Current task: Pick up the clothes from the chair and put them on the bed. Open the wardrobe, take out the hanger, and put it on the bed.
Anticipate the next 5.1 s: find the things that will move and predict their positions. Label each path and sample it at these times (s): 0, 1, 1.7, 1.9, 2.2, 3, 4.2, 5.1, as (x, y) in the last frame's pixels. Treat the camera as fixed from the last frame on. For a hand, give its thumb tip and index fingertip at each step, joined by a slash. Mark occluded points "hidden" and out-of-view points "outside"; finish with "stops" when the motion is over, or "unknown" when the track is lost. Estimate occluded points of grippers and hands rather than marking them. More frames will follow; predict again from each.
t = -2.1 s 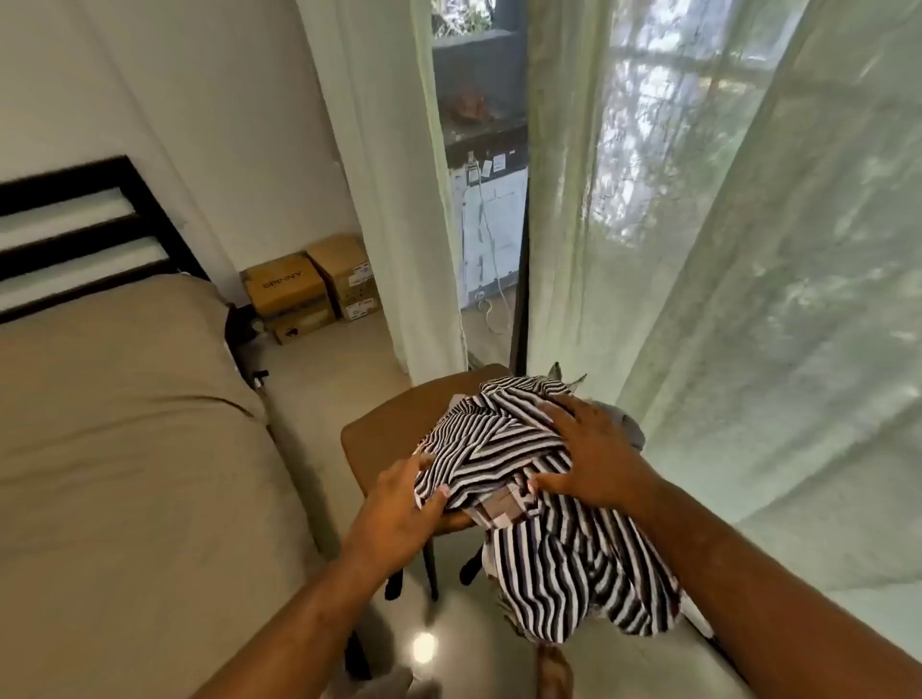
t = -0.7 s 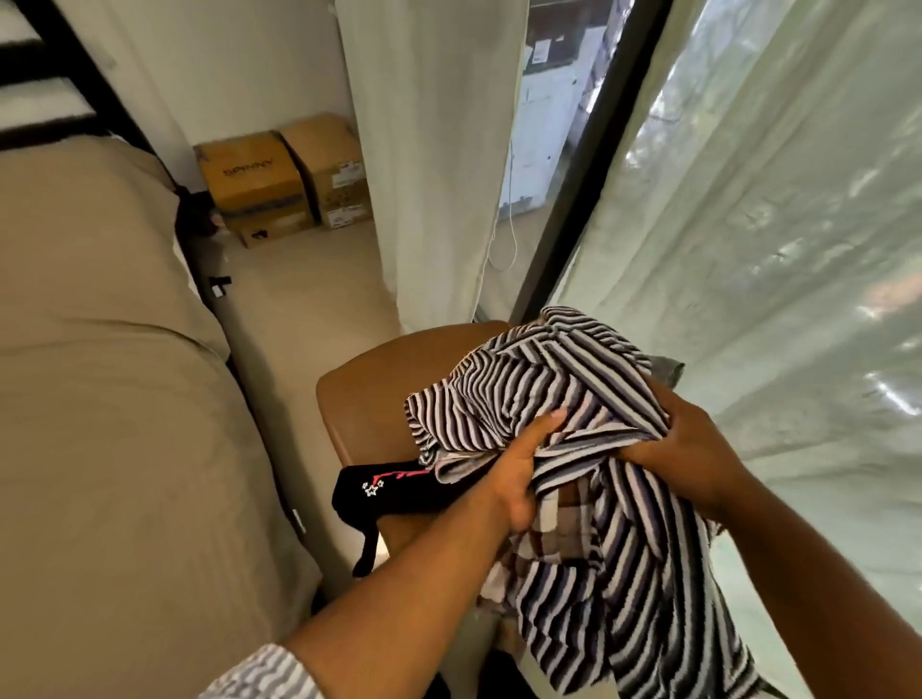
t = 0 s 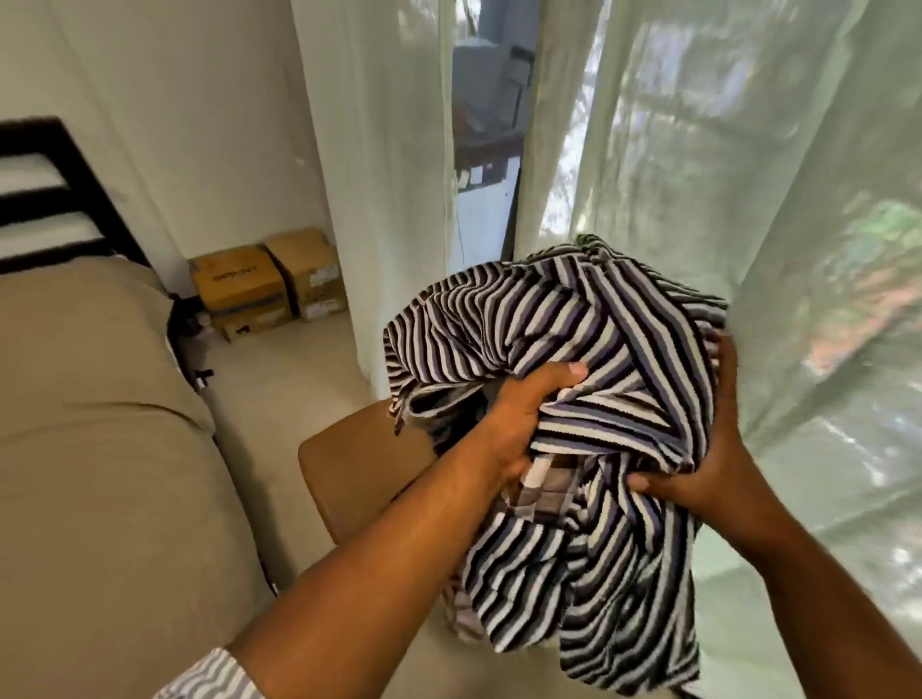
pile of mixed clothes: (569, 432) (150, 620) outside outside outside outside hidden hidden
black and white striped shirt: (591, 418) (90, 618) outside outside outside outside hidden hidden
left hand: (589, 375)/(588, 364) (71, 477)/(98, 369) unknown
right hand: (631, 481)/(706, 341) (272, 519)/(313, 408) unknown

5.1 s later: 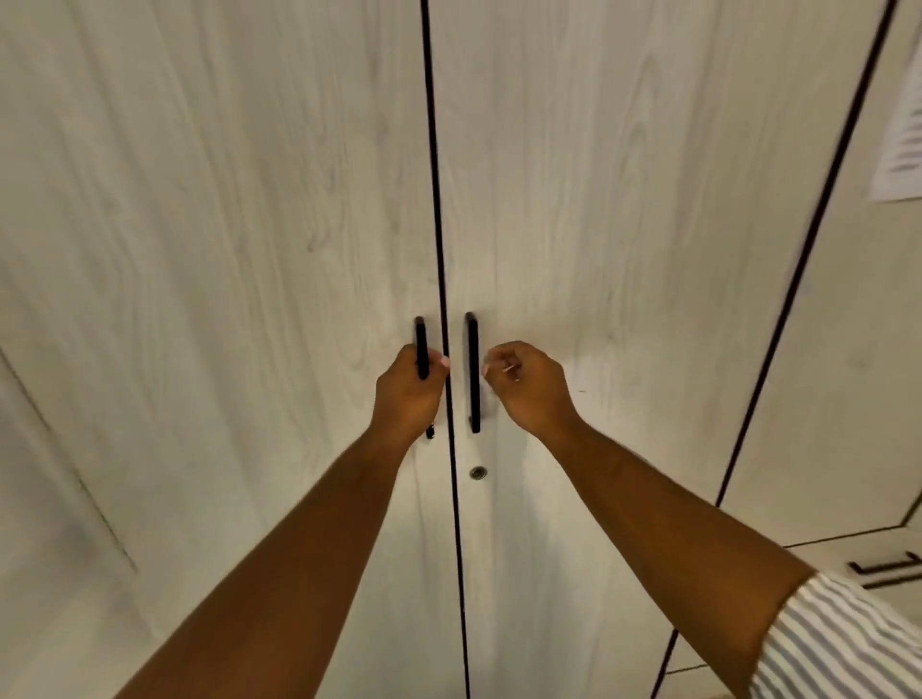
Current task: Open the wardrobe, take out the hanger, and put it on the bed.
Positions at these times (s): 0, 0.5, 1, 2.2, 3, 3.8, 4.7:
left wardrobe door: (252, 346) (214, 339) (175, 396) outside (112, 423) stops
right wardrobe door: (619, 331) (649, 311) (748, 352) outside (917, 527) stops
left hand: (440, 357)/(439, 363) (428, 367)/(437, 387) (376, 455)/(397, 477) outside outside/(366, 681) (377, 441)/(377, 425) (327, 391)/(331, 386)
right hand: (487, 365)/(487, 360) (474, 352)/(466, 374) (555, 423)/(534, 444) outside (547, 657)/(517, 609) (436, 428)/(422, 416) (341, 373)/(331, 359)

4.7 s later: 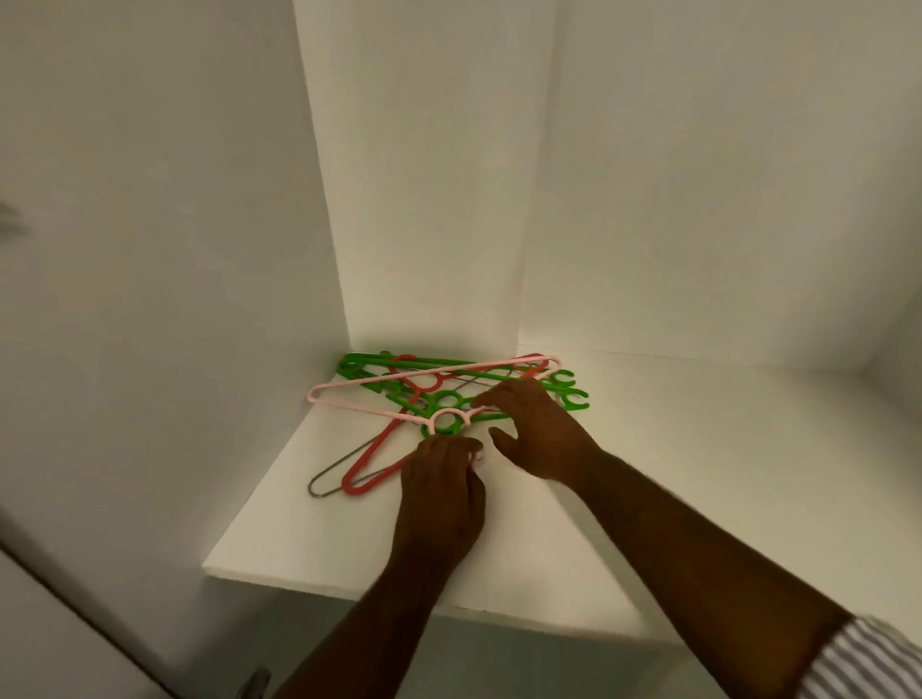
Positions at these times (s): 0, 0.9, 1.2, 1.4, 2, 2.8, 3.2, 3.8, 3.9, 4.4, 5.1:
bunch of colored hangers: (439, 399) (444, 395) (457, 404) (460, 408) (523, 391) (602, 472) (893, 630) outside outside hidden hidden
left hand: (470, 471)/(475, 454) (478, 461)/(469, 446) (480, 456)/(471, 482) (480, 461)/(473, 485) (496, 412)/(467, 406) (565, 442)/(584, 470) outside outside unknown
right hand: (493, 434)/(479, 404) (460, 421)/(455, 398) (480, 442)/(468, 419) (475, 440)/(468, 423) (537, 396)/(556, 391) (628, 498)/(628, 481) outside unknown

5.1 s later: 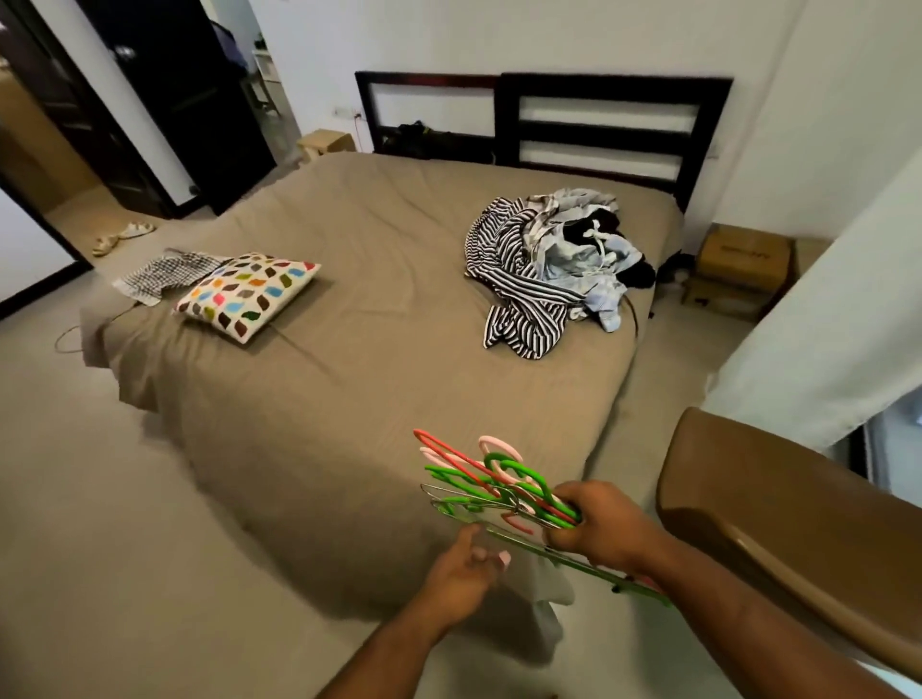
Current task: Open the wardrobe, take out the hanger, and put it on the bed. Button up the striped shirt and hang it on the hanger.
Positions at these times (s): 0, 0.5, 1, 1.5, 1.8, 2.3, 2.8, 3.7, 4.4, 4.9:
bunch of colored hangers: (511, 497) (472, 394) (418, 318) (398, 270) (381, 260) (416, 211) (412, 232) stops
left hand: (505, 557)/(488, 527) (458, 425)/(456, 412) (403, 304)/(409, 333) (394, 265)/(399, 270) (380, 248)/(376, 250) (340, 263)/(343, 259) (329, 267)/(333, 263) (307, 251)/(311, 245) (333, 276)/(339, 273) (352, 330)/(356, 324)
right hand: (545, 536)/(545, 522) (473, 415)/(477, 413) (402, 331)/(403, 326) (372, 301)/(379, 287) (359, 285)/(360, 274) (397, 237)/(414, 227) (378, 266)/(392, 250) (360, 281)/(364, 276) (390, 336)/(403, 338) (465, 326)/(489, 322)

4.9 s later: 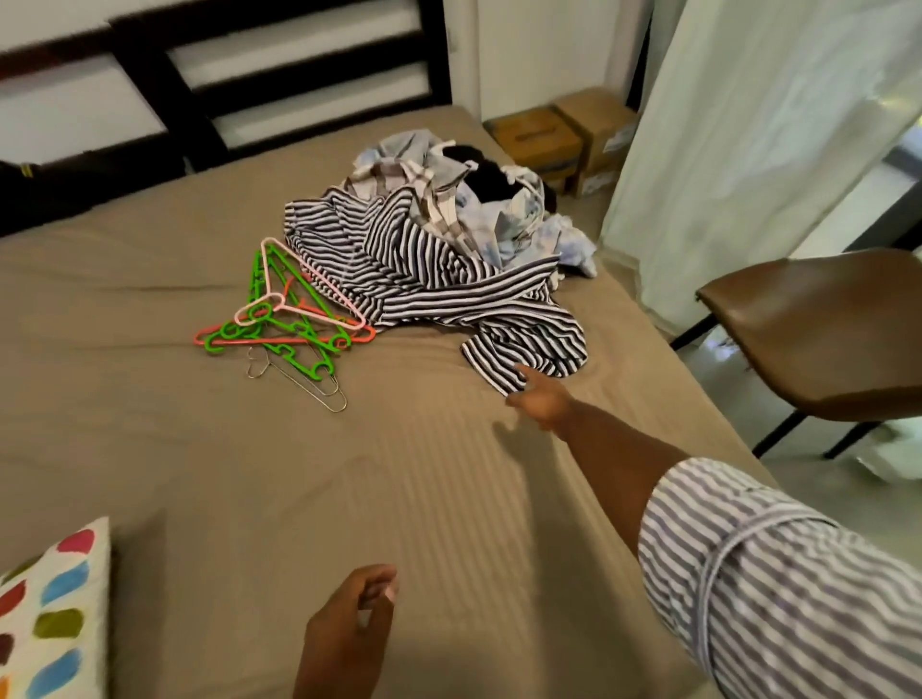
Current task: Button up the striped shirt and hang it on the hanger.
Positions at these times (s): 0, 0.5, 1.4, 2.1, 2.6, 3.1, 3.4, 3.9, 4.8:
black and white striped shirt: (432, 285) (414, 264) (483, 375) (504, 294) (470, 328) (534, 496) (474, 474) (578, 488) (503, 499)
left hand: (396, 593)/(400, 578) (413, 534)/(421, 521) unknown
right hand: (504, 401)/(515, 368) (509, 319)/(499, 312) (515, 474)/(506, 391) unknown

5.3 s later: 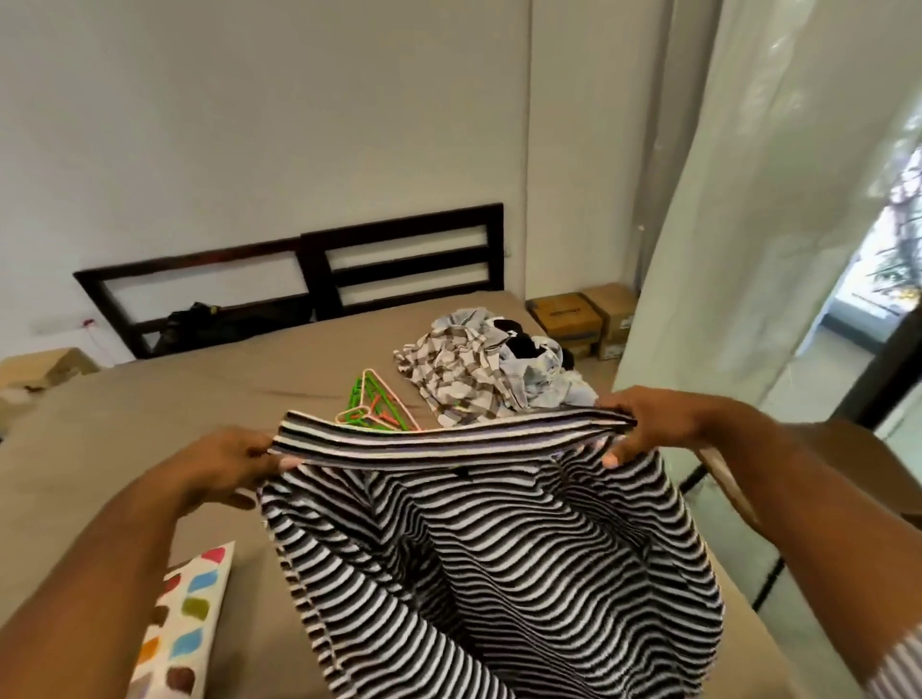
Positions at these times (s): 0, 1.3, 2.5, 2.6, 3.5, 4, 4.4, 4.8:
black and white striped shirt: (504, 555) (475, 630) (483, 639) (482, 636) (490, 627) (488, 625) (481, 627) (485, 641)
left hand: (301, 459)/(297, 467) (438, 463)/(431, 453) (464, 513)/(457, 508) (452, 507)/(447, 503) (460, 491)/(467, 496) (455, 492)/(467, 494) (459, 510)/(460, 504) (458, 538)/(460, 528)
right hand: (599, 466)/(587, 441) (442, 506)/(446, 479) (476, 494)/(466, 469) (481, 506)/(466, 462) (482, 538)/(484, 492) (482, 526)/(474, 511) (476, 523)/(478, 523) (497, 544)/(491, 528)

